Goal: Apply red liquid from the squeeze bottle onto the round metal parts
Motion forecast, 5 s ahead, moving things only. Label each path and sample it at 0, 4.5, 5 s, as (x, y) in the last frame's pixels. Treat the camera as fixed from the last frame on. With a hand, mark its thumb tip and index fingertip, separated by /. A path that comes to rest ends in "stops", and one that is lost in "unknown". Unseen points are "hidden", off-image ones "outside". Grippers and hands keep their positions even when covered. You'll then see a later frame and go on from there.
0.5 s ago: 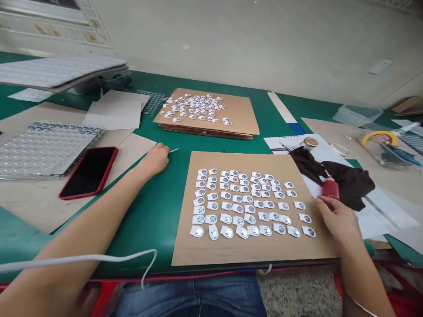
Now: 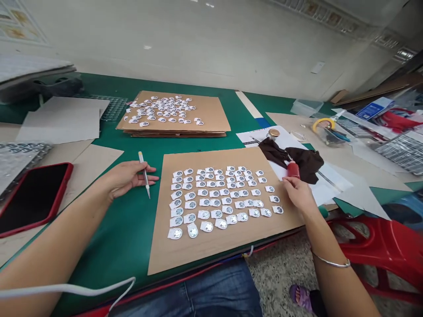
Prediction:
red squeeze bottle: (293, 171) (255, 156) (256, 154)
metal tweezers: (144, 173) (54, 164) (82, 173)
cardboard sheet with rows of round metal parts: (221, 203) (167, 206) (167, 206)
left hand: (149, 166)/(151, 168) (61, 162)/(69, 159) (86, 171)/(93, 166)
right hand: (284, 181)/(282, 180) (259, 146)/(249, 152) (260, 145)/(248, 151)

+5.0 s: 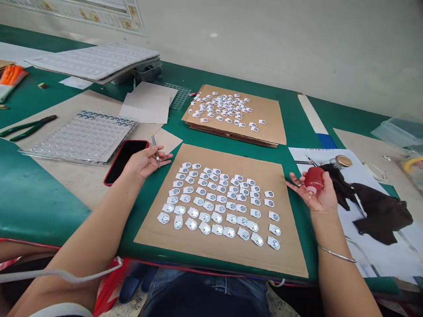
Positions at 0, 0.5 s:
red squeeze bottle: (314, 180) (305, 180)
right hand: (327, 173)/(306, 174) (317, 172)/(297, 174)

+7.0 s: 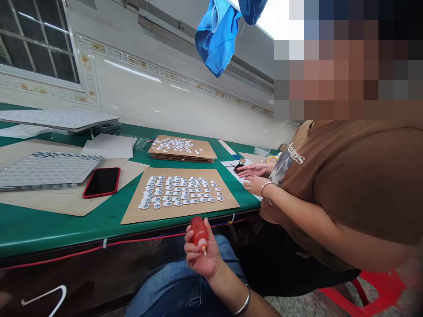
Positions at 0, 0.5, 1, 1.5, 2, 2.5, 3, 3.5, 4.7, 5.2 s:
red squeeze bottle: (199, 232) (199, 243) (200, 246) (200, 251) (202, 250) (203, 248) (201, 239) (189, 232) (234, 155) (235, 158)
metal tweezers: hidden outside outside outside outside outside outside outside hidden (118, 121)
right hand: (208, 219)/(192, 228) (204, 230)/(189, 240) (203, 234)/(189, 244) (203, 237)/(190, 246) (205, 237)/(192, 247) (205, 235)/(192, 244) (205, 226)/(191, 235) (194, 217)/(178, 229) (236, 167)/(230, 167) unknown

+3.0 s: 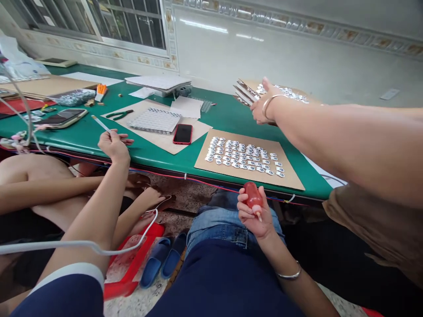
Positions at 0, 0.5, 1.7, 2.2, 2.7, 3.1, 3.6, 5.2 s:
red squeeze bottle: (253, 197) (244, 187) (312, 120) (311, 125) (311, 130) (311, 133) (307, 140) hidden
metal tweezers: (102, 126) (109, 127) hidden (192, 67) (216, 73) (233, 77) (209, 117) (260, 106)
right hand: (259, 188)/(244, 190) (250, 176)/(234, 181) (310, 137)/(300, 136) unknown

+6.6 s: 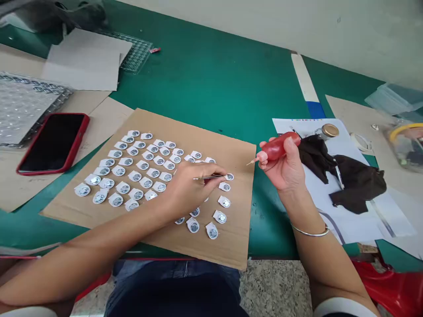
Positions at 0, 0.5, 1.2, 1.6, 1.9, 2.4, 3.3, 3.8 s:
red squeeze bottle: (279, 147) (258, 155) (269, 152) (284, 149) (290, 147) (284, 149) (251, 163) (250, 164)
metal tweezers: (209, 178) (206, 176) (207, 179) (212, 180) (212, 180) (218, 192) (222, 219) (221, 220)
left hand: (224, 178)/(228, 176) (219, 179)/(220, 178) (222, 179)/(223, 177) (225, 181)/(229, 180) (224, 180)/(228, 179) (222, 187)/(230, 186) (221, 195)/(225, 198) (220, 196)/(225, 198)
right hand: (291, 138)/(271, 142) (269, 140)/(254, 151) (281, 137)/(263, 149) (303, 131)/(279, 143) (308, 130)/(283, 143) (298, 134)/(274, 144) (235, 164)/(241, 164) (234, 165)/(239, 166)

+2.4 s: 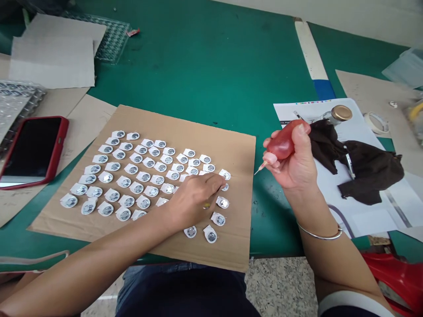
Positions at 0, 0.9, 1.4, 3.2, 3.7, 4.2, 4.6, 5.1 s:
red squeeze bottle: (286, 143) (248, 161) (247, 162) (248, 161) (244, 162) stops
metal tweezers: (213, 195) (219, 224) (219, 225) (226, 237) (225, 238) (225, 239) (223, 238) (221, 237)
left hand: (217, 189)/(227, 187) (216, 198)/(222, 199) (216, 199)/(222, 200) (222, 204)/(228, 199) unknown
right hand: (303, 123)/(275, 136) (231, 163)/(237, 162) (230, 164)/(235, 164) (243, 156)/(245, 154) (237, 159)/(240, 156) (235, 161)/(239, 157) (232, 163)/(237, 158) (232, 163)/(237, 157)

